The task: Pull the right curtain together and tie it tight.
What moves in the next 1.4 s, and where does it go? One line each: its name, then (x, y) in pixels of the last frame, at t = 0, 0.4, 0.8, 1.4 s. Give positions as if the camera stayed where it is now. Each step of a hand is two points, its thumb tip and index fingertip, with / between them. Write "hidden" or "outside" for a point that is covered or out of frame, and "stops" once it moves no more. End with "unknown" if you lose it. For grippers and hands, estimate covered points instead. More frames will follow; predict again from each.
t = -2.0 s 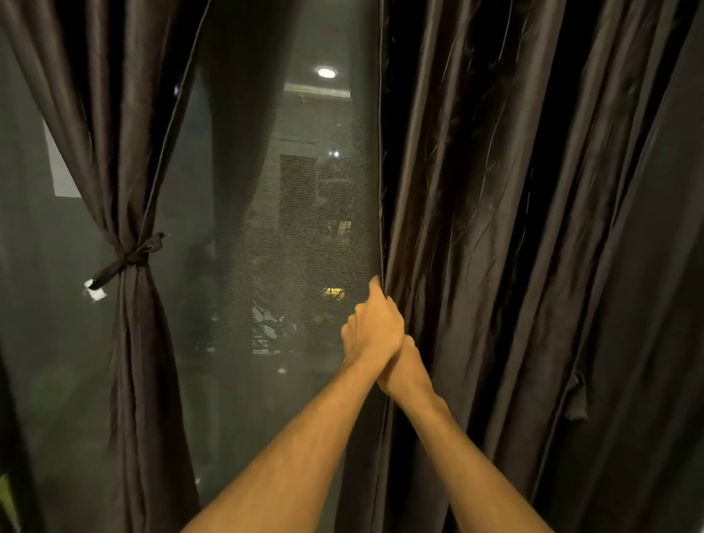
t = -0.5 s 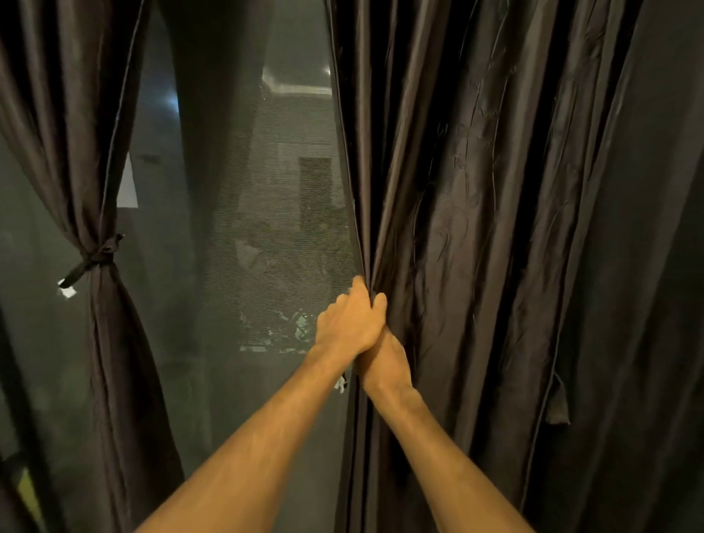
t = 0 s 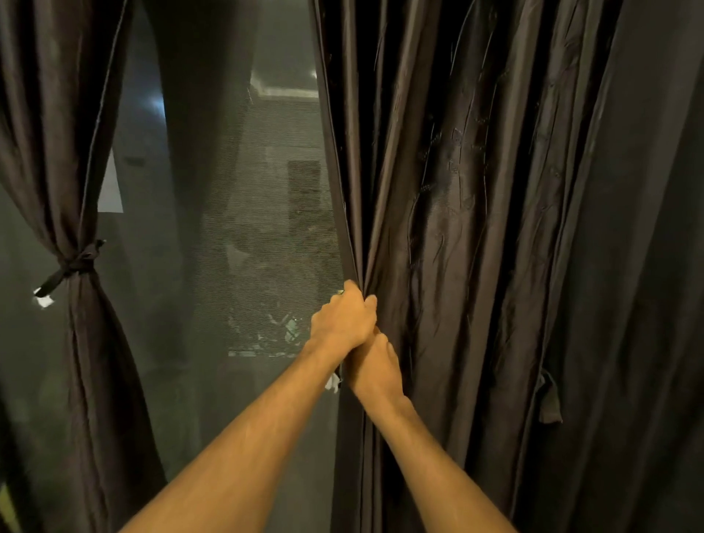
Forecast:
brown fabric tie with white tag: (334, 376) (325, 374) (341, 375) (361, 378)
left hand: (367, 294)/(355, 297) (353, 299)/(349, 298) (369, 301)/(368, 297) (408, 299)/(393, 297)
right hand: (351, 339)/(352, 324) (411, 310)/(420, 312) (442, 330)/(445, 310) (382, 338)/(381, 314)

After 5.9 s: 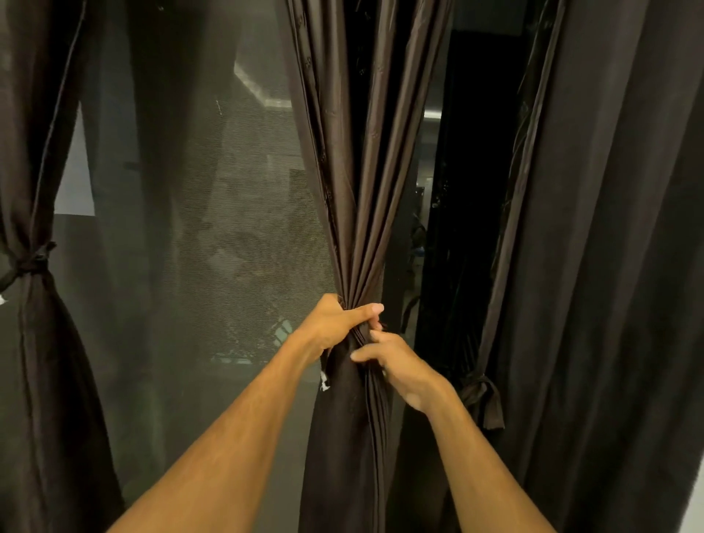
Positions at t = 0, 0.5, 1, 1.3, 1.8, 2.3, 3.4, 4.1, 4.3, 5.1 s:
brown fabric tie with white tag: (324, 368) (314, 368) (372, 313) (344, 348) (331, 343) (336, 348) (337, 344) (351, 337) (353, 335) (344, 329)
left hand: (381, 307)/(370, 324) (379, 314)/(371, 328) (368, 303)/(336, 294) (370, 299)/(343, 304) (336, 321)/(351, 317) (348, 324)/(331, 323) (335, 317)/(339, 333) (355, 329)/(349, 339) (354, 327)/(350, 338) (341, 325)/(343, 329)
right hand: (358, 337)/(363, 331) (374, 332)/(364, 343) (385, 310)/(375, 318) (360, 323)/(347, 337) (350, 338)/(342, 352) (343, 345)/(341, 337) (351, 359)/(340, 330) (356, 347)/(349, 313) (358, 336)/(347, 322) (359, 333)/(364, 338)

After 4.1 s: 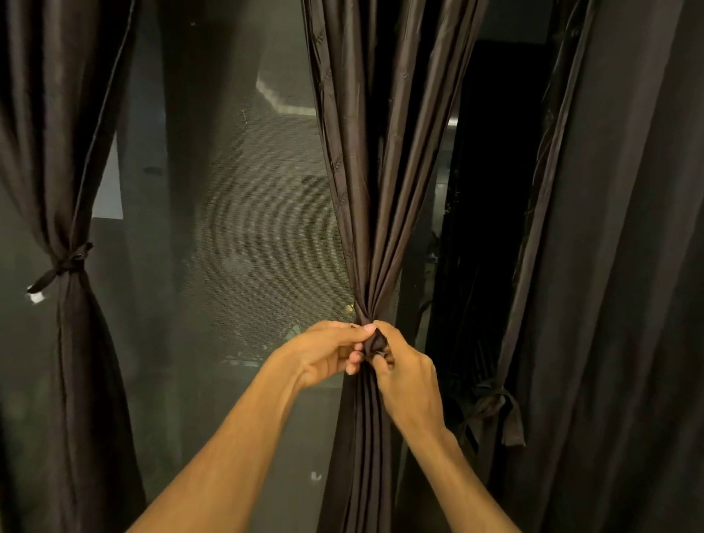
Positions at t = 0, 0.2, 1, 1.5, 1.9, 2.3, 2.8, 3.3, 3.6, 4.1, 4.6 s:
dark brown curtain panel: (374, 258) (375, 256) (377, 255) (385, 255) (382, 255) (379, 255) (378, 257) (377, 257) (390, 256) (382, 257) (377, 252)
brown fabric tie with white tag: (373, 341) (376, 339) (367, 333) (372, 330) (371, 328) (368, 330) (372, 332) (374, 329) (380, 330) (373, 328) (365, 325)
left hand: (377, 333)/(371, 343) (376, 331)/(373, 342) (363, 329)/(365, 333) (367, 328)/(359, 330) (367, 331)/(368, 331) (369, 338)/(374, 332) (366, 335)/(359, 340) (373, 334)/(361, 340) (364, 335)/(354, 345) (355, 338)/(349, 342) (346, 344)/(340, 344)
right hand: (378, 351)/(371, 317) (380, 340)/(369, 326) (380, 337)/(385, 342) (373, 334)/(392, 342) (379, 330)/(381, 331) (372, 333)/(374, 334) (386, 318)/(379, 309) (385, 322)/(383, 321) (408, 311)/(402, 313) (404, 314)/(393, 306) (399, 318)/(391, 306)

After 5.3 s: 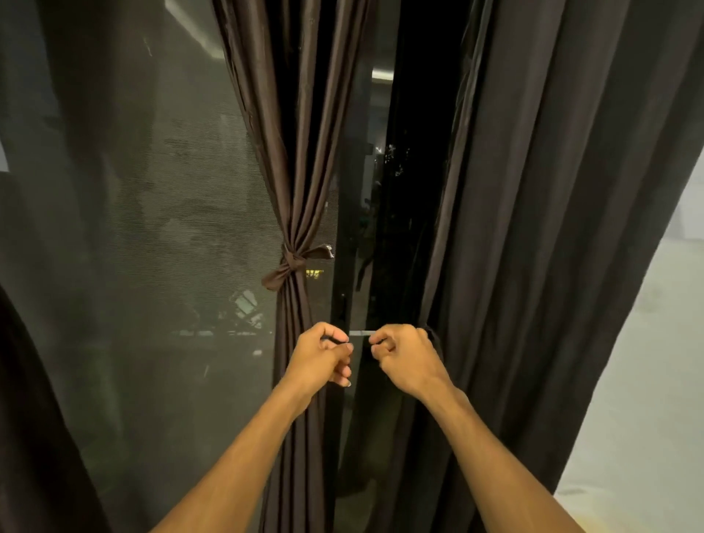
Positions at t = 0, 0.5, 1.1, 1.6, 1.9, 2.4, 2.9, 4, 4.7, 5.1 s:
dark brown curtain panel: (539, 253) (539, 253) (548, 256) (552, 248) (560, 247) (564, 245) (557, 242) stops
brown fabric tie: (432, 337) (432, 337) (435, 325) hidden hidden hidden hidden (483, 387) (497, 388) (502, 389)
left hand: (356, 350)/(352, 344) (454, 378)/(436, 354) (462, 326)/(429, 305) (469, 323)/(464, 307) (489, 324)/(475, 324) (495, 325)/(486, 333) (480, 316)/(468, 320) (504, 322)/(500, 323) (510, 315)/(498, 315) (515, 318)/(512, 326)
right hand: (387, 350)/(376, 346) (490, 381)/(479, 381) (477, 342)/(499, 316) (478, 335)/(472, 325) (464, 360)/(462, 337) (470, 358)/(463, 347) (515, 330)/(525, 342) (496, 343)/(486, 327) (493, 352)/(478, 344) (546, 316)/(558, 310)

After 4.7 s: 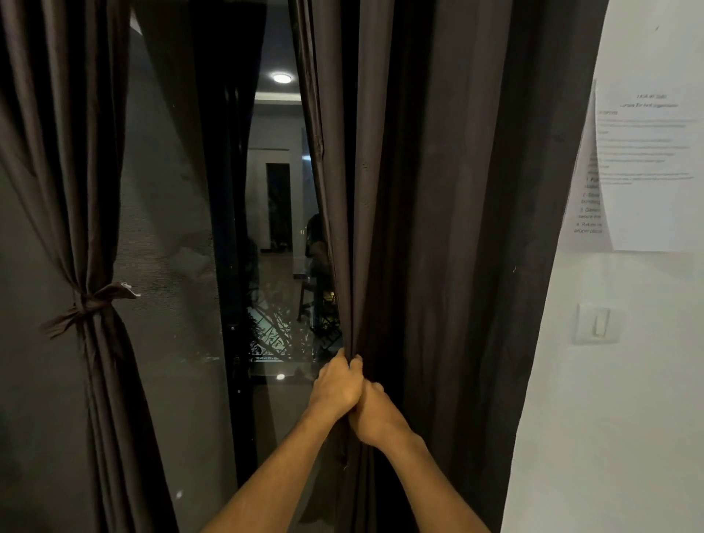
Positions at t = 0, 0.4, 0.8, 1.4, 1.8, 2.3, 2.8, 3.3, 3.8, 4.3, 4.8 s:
dark brown curtain panel: (435, 269) (434, 268) (438, 270) (422, 273) (426, 278) (438, 278) (447, 276) (433, 275) (409, 275) (413, 275) (416, 278)
brown fabric tie: (342, 445) (346, 447) (350, 449) (357, 453) (368, 467) (382, 470) (380, 473) (390, 473) (381, 482) hidden hidden
left hand: (359, 354)/(358, 352) (360, 357)/(363, 367) (375, 361)/(380, 371) (381, 366)/(392, 373) (405, 370)/(403, 380) (417, 376)/(413, 393) (410, 375)/(414, 399) (416, 374)/(416, 391) (412, 378)/(409, 383) (433, 365)/(424, 377) (461, 370)/(418, 359)
right hand: (339, 400)/(333, 388) (387, 356)/(402, 348) (431, 374)/(439, 338) (379, 394)/(384, 361) (388, 414)/(382, 405) (409, 427)/(400, 413) (476, 386)/(501, 373) (461, 388)/(473, 357) (407, 384)/(398, 364) (400, 410)/(401, 383) (403, 404)/(398, 384)

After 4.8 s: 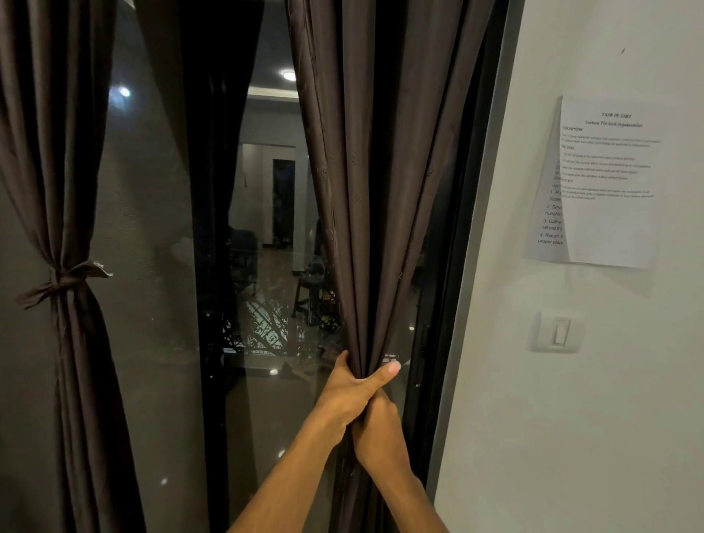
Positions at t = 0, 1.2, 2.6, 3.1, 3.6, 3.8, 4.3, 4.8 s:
dark brown curtain panel: (371, 275) (374, 270) (374, 276) (376, 272) (380, 272) (380, 273) (379, 273) (387, 271)
brown fabric tie: hidden (392, 368) (367, 401) (380, 408) (374, 391) (374, 387) (375, 386) (377, 380)
left hand: (398, 363)/(368, 353) (393, 356)/(392, 357) (369, 375)/(363, 382) (369, 372)/(367, 372) (373, 374)/(370, 385) (372, 380)/(368, 386) (372, 384)/(370, 393) (372, 374)/(370, 382)
right hand: (348, 393)/(349, 375) (404, 368)/(399, 367) (376, 401)/(367, 396) (382, 389)/(375, 403) (381, 402)/(369, 394) (379, 391)/(376, 372) (379, 407)/(383, 390) (382, 379)/(386, 375)

